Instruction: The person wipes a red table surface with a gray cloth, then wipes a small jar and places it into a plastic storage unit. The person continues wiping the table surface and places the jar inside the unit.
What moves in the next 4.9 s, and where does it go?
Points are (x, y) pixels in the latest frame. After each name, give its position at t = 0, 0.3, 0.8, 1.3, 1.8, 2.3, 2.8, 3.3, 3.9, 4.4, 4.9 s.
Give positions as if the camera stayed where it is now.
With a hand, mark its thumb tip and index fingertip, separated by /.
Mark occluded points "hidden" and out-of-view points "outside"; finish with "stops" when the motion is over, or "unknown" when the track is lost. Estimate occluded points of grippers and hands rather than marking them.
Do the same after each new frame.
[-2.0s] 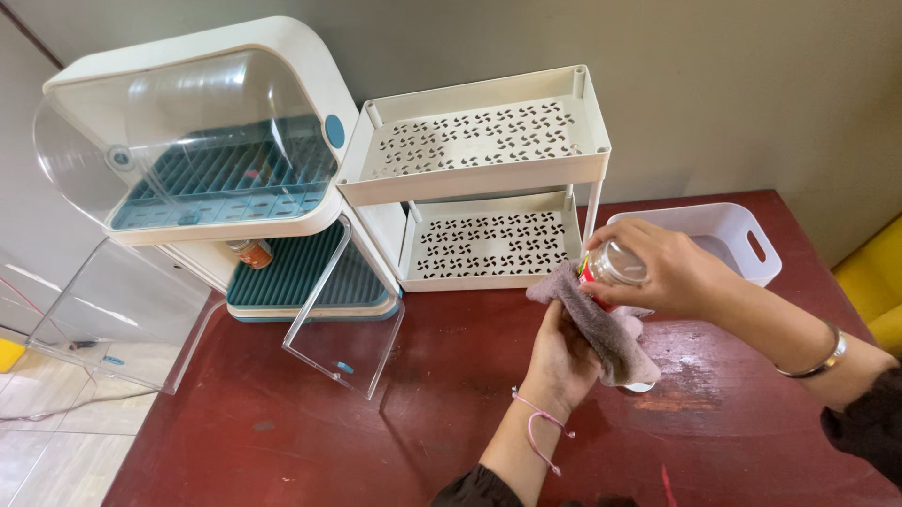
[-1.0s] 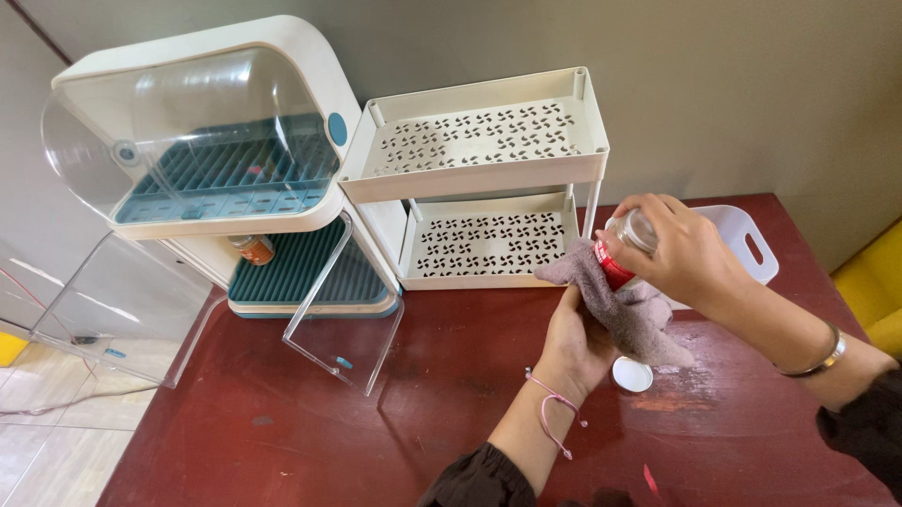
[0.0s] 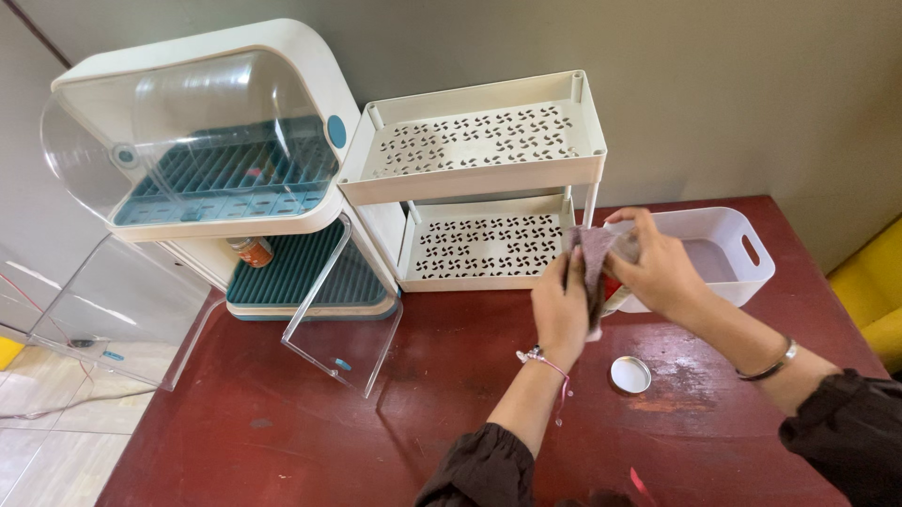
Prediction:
gray cloth: (592, 268) (531, 297) (542, 339) (546, 336) (548, 334) (551, 332) (554, 295) (556, 320) (568, 328) stops
small jar with red label: (619, 265) (580, 327) (593, 342) hidden hidden hidden (583, 342) (585, 345) hidden hidden hidden
left hand: (576, 255)/(583, 261) (506, 280)/(527, 287) (585, 351)/(578, 353) (599, 354)/(580, 341) (599, 352)/(582, 339) (595, 355)/(579, 346) (555, 295)/(552, 295) (569, 332)/(560, 303) (570, 325)/(568, 324) (567, 333)/(567, 326) (575, 334)/(558, 308)
right hand: (604, 253)/(617, 224) (560, 336)/(578, 291) (590, 356)/(579, 297) (621, 442)/(577, 407) (677, 489)/(616, 461) (600, 377)/(597, 313) (581, 373)/(591, 313) (582, 371)/(593, 320) (584, 369)/(592, 337) stops

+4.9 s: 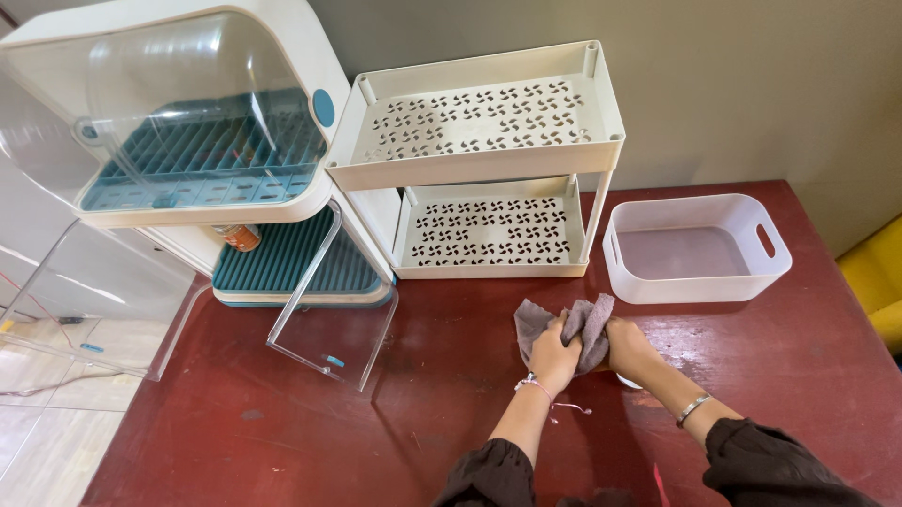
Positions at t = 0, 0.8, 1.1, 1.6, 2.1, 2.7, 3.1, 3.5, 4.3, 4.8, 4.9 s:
gray cloth: (572, 328) (573, 321) (577, 315) (578, 312) (571, 316) (575, 315) (572, 320) (569, 326) (568, 329) (573, 348) (578, 348)
left hand: (581, 332)/(564, 303) (579, 325)/(566, 319) (579, 330)/(580, 304) (579, 315)/(575, 316) (573, 330)/(569, 321) (576, 323)/(575, 319) (576, 331)/(570, 329) (580, 340)/(571, 331) (573, 337)/(564, 331) (574, 357)/(567, 340) (577, 352)/(569, 339)
right hand: (590, 363)/(598, 335) (591, 368)/(600, 336) (593, 368)/(602, 337) (585, 364)/(602, 336) (601, 352)/(600, 332) (586, 365)/(596, 337) (595, 363)/(602, 341) (598, 360)/(602, 341) (597, 372)/(599, 337) (596, 393)/(594, 362) (593, 402)/(590, 364)

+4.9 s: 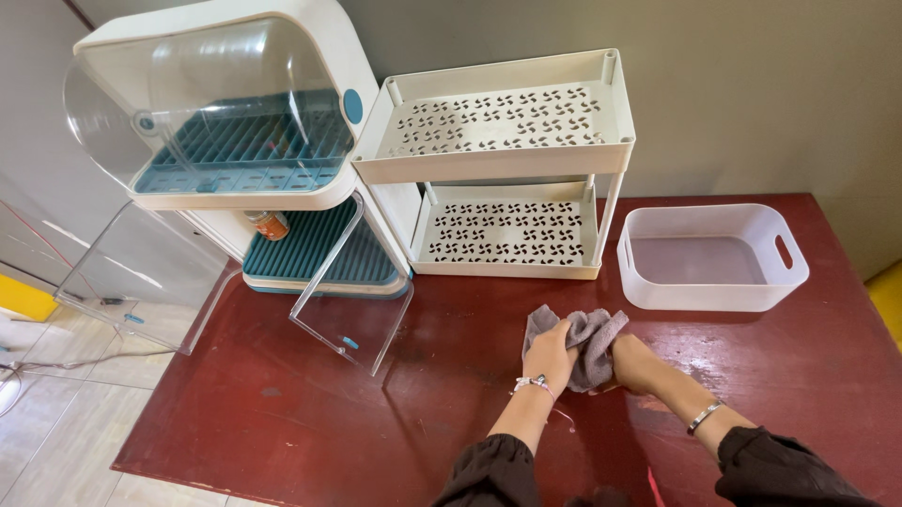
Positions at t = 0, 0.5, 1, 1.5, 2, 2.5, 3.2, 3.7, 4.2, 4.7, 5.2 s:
gray cloth: (584, 338) (585, 330) (590, 335) (595, 338) (589, 333) (582, 332) (576, 329) (543, 310) (521, 330) stops
round metal jar lid: hidden hidden hidden hidden hidden hidden hidden hidden (642, 363) (625, 351) (588, 350)
left hand: (582, 341)/(576, 329) (574, 347)/(573, 327) (617, 369)/(601, 346) (607, 371)/(589, 343) (593, 348)/(582, 322) (593, 365)/(586, 340) (605, 368)/(590, 343) (541, 317)/(511, 276) (608, 379)/(578, 338) (604, 384)/(577, 337) (603, 387)/(581, 340)
right hand: (598, 394)/(597, 357) (594, 389)/(597, 343) (603, 383)/(586, 329) (612, 375)/(598, 360) (595, 376)/(586, 349) (597, 385)/(595, 349) (608, 331)/(598, 340) (594, 390)/(589, 343) (634, 388)/(640, 344) (613, 372)/(612, 317) (583, 375)/(589, 330)

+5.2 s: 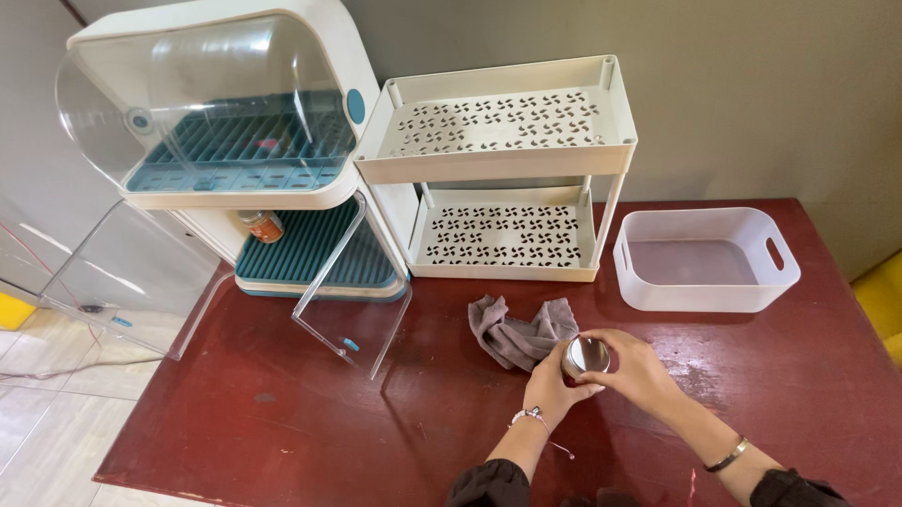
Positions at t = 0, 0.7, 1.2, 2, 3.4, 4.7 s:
right hand: (582, 378)/(588, 334) (580, 383)/(579, 336) (554, 352)/(598, 349) (561, 360)/(605, 359) (595, 387)/(585, 337) (581, 386)/(602, 338)

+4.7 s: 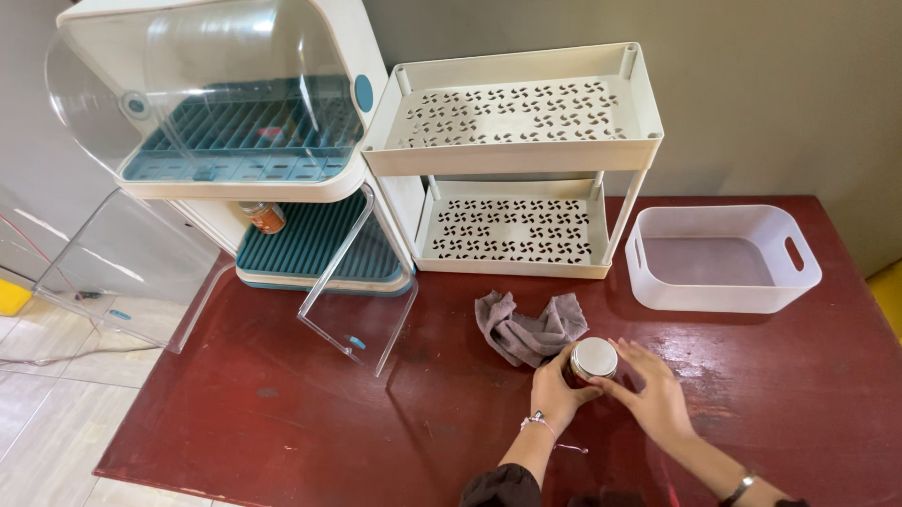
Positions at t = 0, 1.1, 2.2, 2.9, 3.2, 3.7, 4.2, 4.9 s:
gray cloth: (528, 332) (528, 332) (589, 360) (583, 361) (579, 351) (586, 360) (584, 358) (593, 374)
left hand: (602, 389)/(581, 345) (599, 391)/(580, 345) (607, 364)/(598, 350) (596, 327)/(590, 309) (611, 377)/(603, 335) (603, 325)/(592, 331) (609, 361)/(599, 324) (605, 330)/(591, 316)
right hand: (592, 386)/(613, 338) (585, 384)/(596, 332) (591, 387)/(605, 357) (596, 387)/(604, 347) (608, 385)/(611, 367) (606, 385)/(609, 352) (605, 385)/(607, 342) (610, 377)/(604, 334)

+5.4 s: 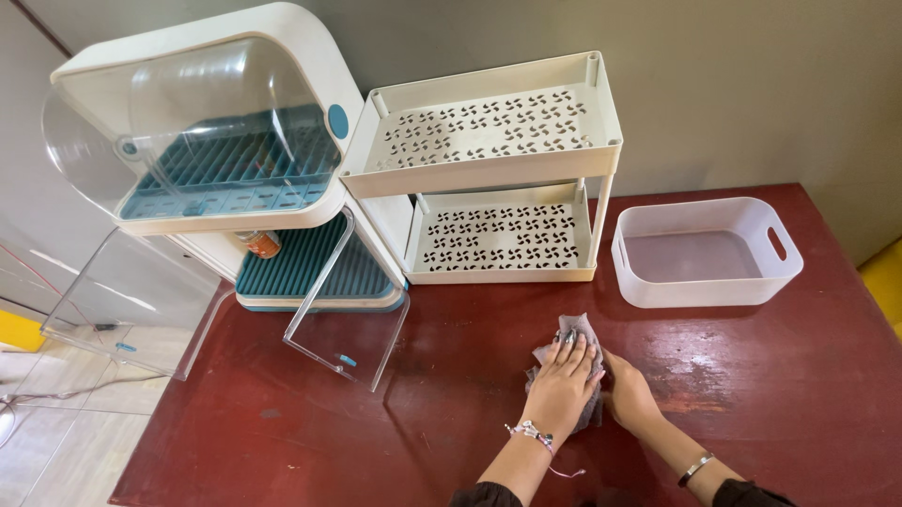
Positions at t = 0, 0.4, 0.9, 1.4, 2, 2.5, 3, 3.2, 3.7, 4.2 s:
gray cloth: (572, 361) (579, 376) (556, 373) (527, 351) (534, 356) (551, 377) (530, 364) (531, 368) (552, 379) (543, 364)
left hand: (600, 373)/(592, 344) (610, 330)/(601, 330) (578, 319)/(573, 320) (582, 355)/(576, 337) (581, 325)/(568, 321) (565, 316)/(552, 319) (556, 365)/(566, 332) (561, 369)/(574, 341) (568, 325)/(554, 329) (554, 337)/(540, 300)
right hand: (599, 391)/(596, 343) (591, 372)/(594, 350) (577, 378)/(587, 342) (569, 377)/(581, 337) (568, 370)/(581, 328) (577, 369)/(576, 333) (571, 375)/(584, 332) (584, 363)/(590, 327) (587, 365)/(580, 330) (580, 380)/(582, 331)

